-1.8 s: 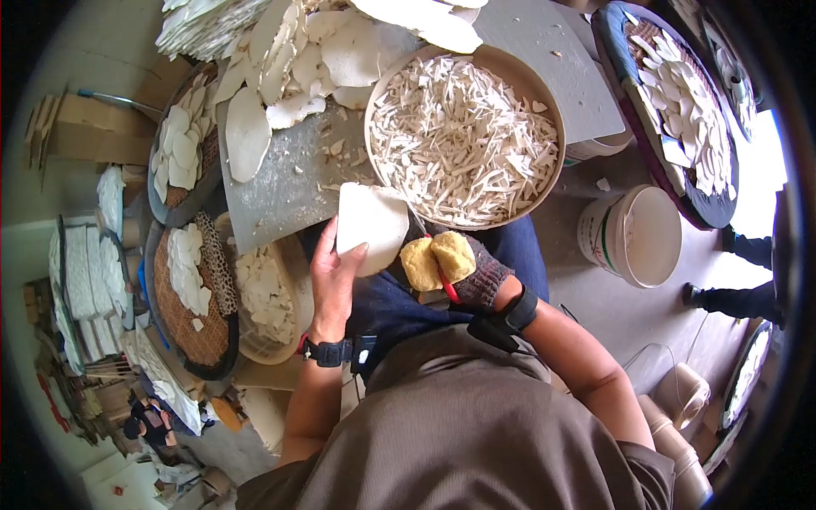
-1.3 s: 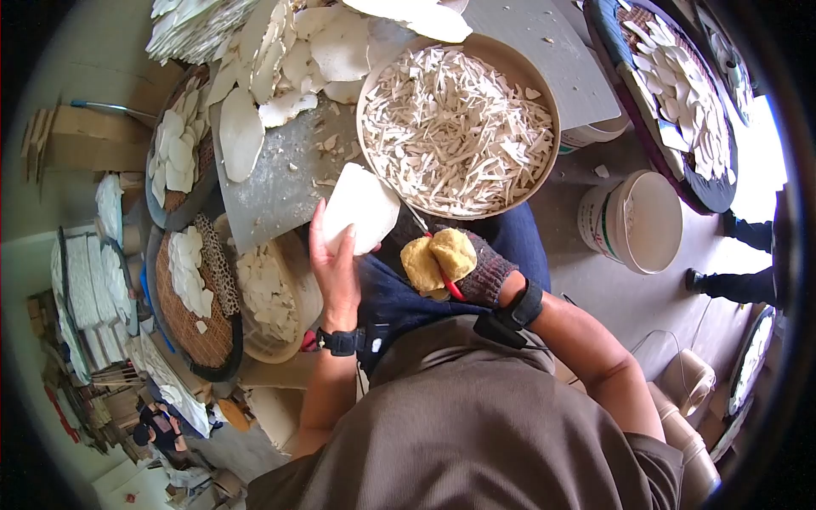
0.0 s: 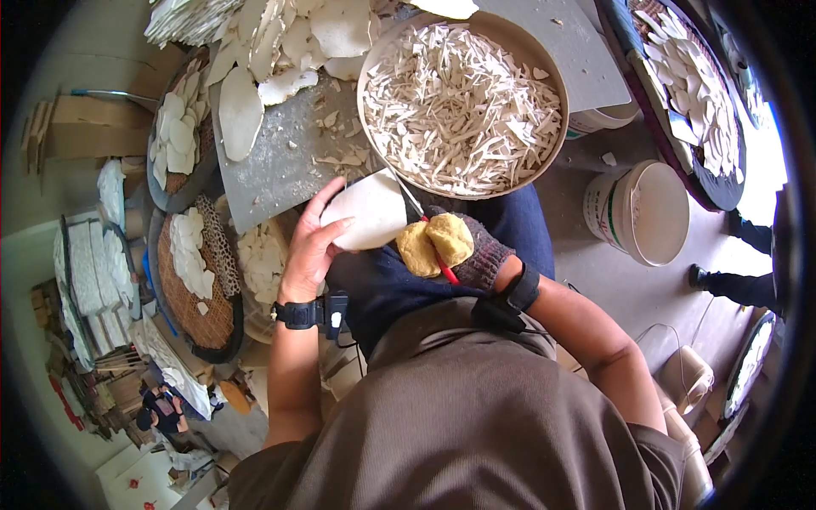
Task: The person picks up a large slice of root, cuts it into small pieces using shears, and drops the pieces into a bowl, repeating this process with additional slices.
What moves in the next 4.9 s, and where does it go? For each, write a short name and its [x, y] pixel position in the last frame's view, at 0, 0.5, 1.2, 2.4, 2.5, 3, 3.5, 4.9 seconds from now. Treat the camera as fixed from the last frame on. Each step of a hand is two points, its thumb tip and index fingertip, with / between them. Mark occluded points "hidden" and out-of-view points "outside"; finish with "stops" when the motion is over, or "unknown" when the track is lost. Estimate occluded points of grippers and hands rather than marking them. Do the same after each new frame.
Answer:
red shears with yellow padded handles: [425, 223] [424, 215] [438, 213] [433, 220] [433, 223] [437, 227] [427, 226] [428, 249]
smooth white root slice: [366, 212] [373, 190] [387, 199] [370, 188] [368, 190] [365, 192] hidden hidden
left hand: [348, 219]/[339, 184] [360, 210]/[334, 180] [368, 209]/[354, 174] [351, 182]/[337, 155] [350, 183]/[339, 155] [350, 189]/[353, 153] unknown
right hand: [422, 266]/[418, 245] [418, 255]/[415, 235] [428, 260]/[426, 234] [429, 262]/[426, 241] [431, 263]/[427, 244] [430, 254]/[427, 252] [427, 266]/[423, 249] [430, 279]/[431, 262]

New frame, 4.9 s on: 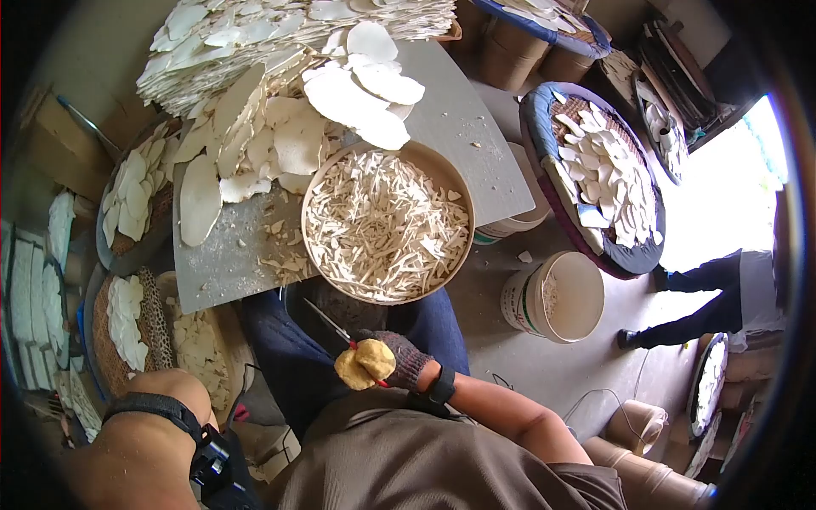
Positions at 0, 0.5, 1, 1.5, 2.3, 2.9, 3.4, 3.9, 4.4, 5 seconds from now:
red shears with yellow padded handles: [353, 344] [353, 345] [357, 347] [356, 347] [358, 341] [360, 336] [368, 328] [371, 324] [359, 324] [362, 328]
broad ragged white root slice: [300, 142] [300, 142] [300, 142] [300, 142] [300, 142] [295, 139] [290, 249] [291, 282] [300, 277] [301, 273]
right hand: [356, 369]/[355, 355] [357, 374]/[353, 353] [359, 368]/[356, 353] [361, 375]/[357, 354] [360, 365]/[358, 350] [364, 363]/[360, 343] [368, 362]/[365, 338] [372, 346]/[364, 339] [361, 342]/[348, 333] [370, 341]/[358, 338]

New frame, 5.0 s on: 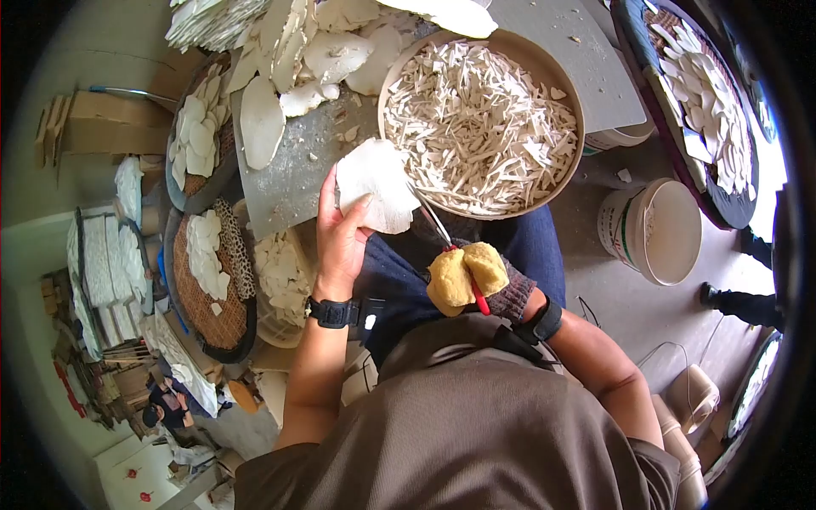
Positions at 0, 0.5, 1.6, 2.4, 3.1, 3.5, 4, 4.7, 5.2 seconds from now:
red shears with yellow padded handles: [454, 249] [443, 252] [421, 252] [433, 243] [445, 236] [460, 235] [456, 237] [459, 240] [437, 241]
broad ragged white root slice: [377, 186] [370, 197] [341, 205] [343, 205] [373, 204] [394, 202] [387, 194] [389, 191] [345, 183]
left hand: [367, 201]/[340, 165] [358, 209]/[344, 173] [328, 212]/[333, 208] [338, 226]/[328, 200] [365, 218]/[340, 187] [382, 212]/[367, 177] [370, 200]/[344, 176] [377, 191]/[358, 163] [347, 204]/[351, 196]
right hand: [463, 265]/[448, 261] [450, 276]/[439, 266] [436, 272]/[420, 261] [428, 265]/[417, 264] [437, 282]/[426, 253] [451, 273]/[445, 253] [447, 277]/[439, 255] [452, 264]/[444, 257] [456, 252]/[437, 252]

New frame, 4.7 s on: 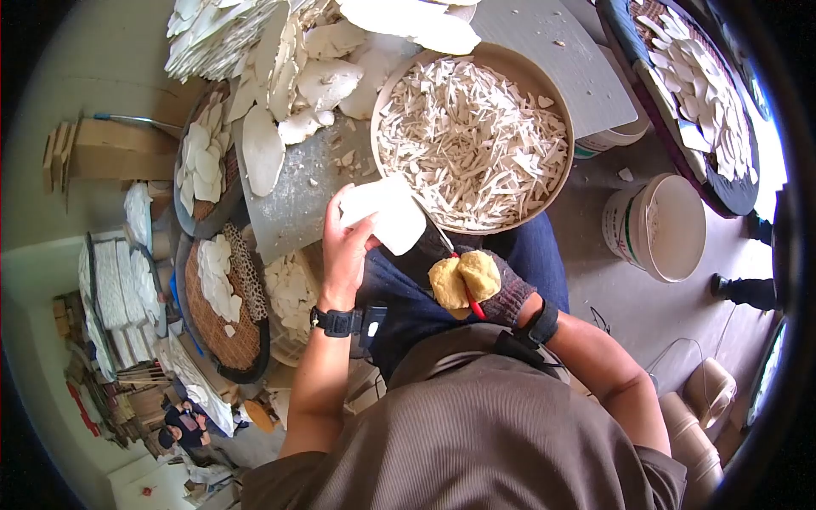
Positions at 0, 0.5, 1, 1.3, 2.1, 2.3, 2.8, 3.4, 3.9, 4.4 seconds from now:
red shears with yellow padded handles: [455, 256] [431, 259] [433, 260] [436, 252] [442, 254] [441, 254] [441, 253] [446, 259] [458, 329] [443, 329]
broad ragged white root slice: [384, 213] [340, 210] [351, 217] [372, 233] [383, 225] [387, 231] [390, 246] [373, 228] [496, 135] hidden
left hand: [372, 214]/[354, 187] [343, 229]/[346, 221] [343, 232]/[342, 218] [362, 235]/[348, 209] [368, 223]/[354, 195] [373, 227]/[362, 197] [379, 241]/[376, 206] [353, 227]/[339, 202] [424, 176]/[445, 143] [429, 210]/[422, 205]
right hand: [449, 280]/[442, 273] [451, 269]/[432, 269] [442, 280]/[427, 276] [432, 285]/[422, 272] [435, 285]/[429, 275] [436, 283]/[428, 270] [435, 285]/[428, 270] [444, 292]/[439, 278] [452, 331]/[441, 325] [447, 342]/[432, 324]

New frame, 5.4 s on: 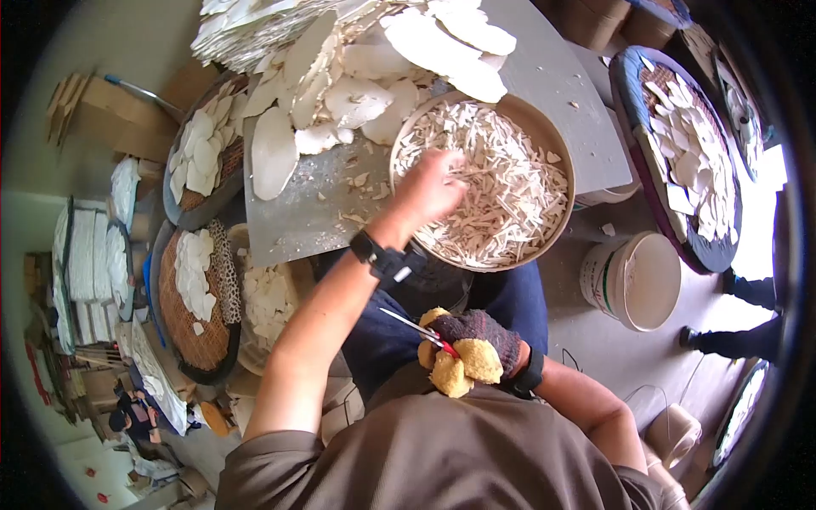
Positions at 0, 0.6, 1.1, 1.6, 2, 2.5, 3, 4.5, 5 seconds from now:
left hand: [462, 191]/[464, 164] [506, 220]/[529, 197] [454, 155]/[462, 134] [509, 140]/[503, 138] [491, 132]/[493, 131] [470, 216]/[477, 189] [413, 172]/[425, 142] [399, 192]/[396, 193] [405, 168]/[400, 166]
right hand: [439, 354]/[431, 343] [445, 350]/[434, 334] [449, 350]/[437, 336] [453, 349]/[440, 333] [447, 376]/[445, 357] [438, 361]/[435, 355] [444, 350]/[434, 337] [448, 345]/[442, 334] [450, 348]/[439, 330]

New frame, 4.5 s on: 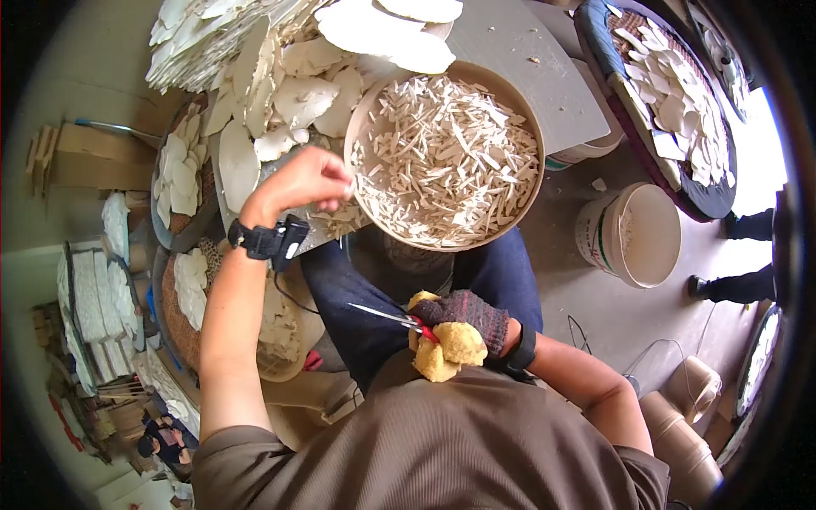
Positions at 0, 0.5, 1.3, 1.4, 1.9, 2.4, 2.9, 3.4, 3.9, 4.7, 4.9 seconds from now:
left hand: [351, 185]/[349, 186] [360, 157]/[355, 156] [355, 159]/[356, 158] [356, 163]/[357, 161] [423, 172]/[432, 150] [421, 160]/[424, 154] [423, 164]/[424, 160] [426, 168]/[420, 171] [440, 221]/[433, 217] [429, 237]/[414, 214] [431, 206]/[428, 179]

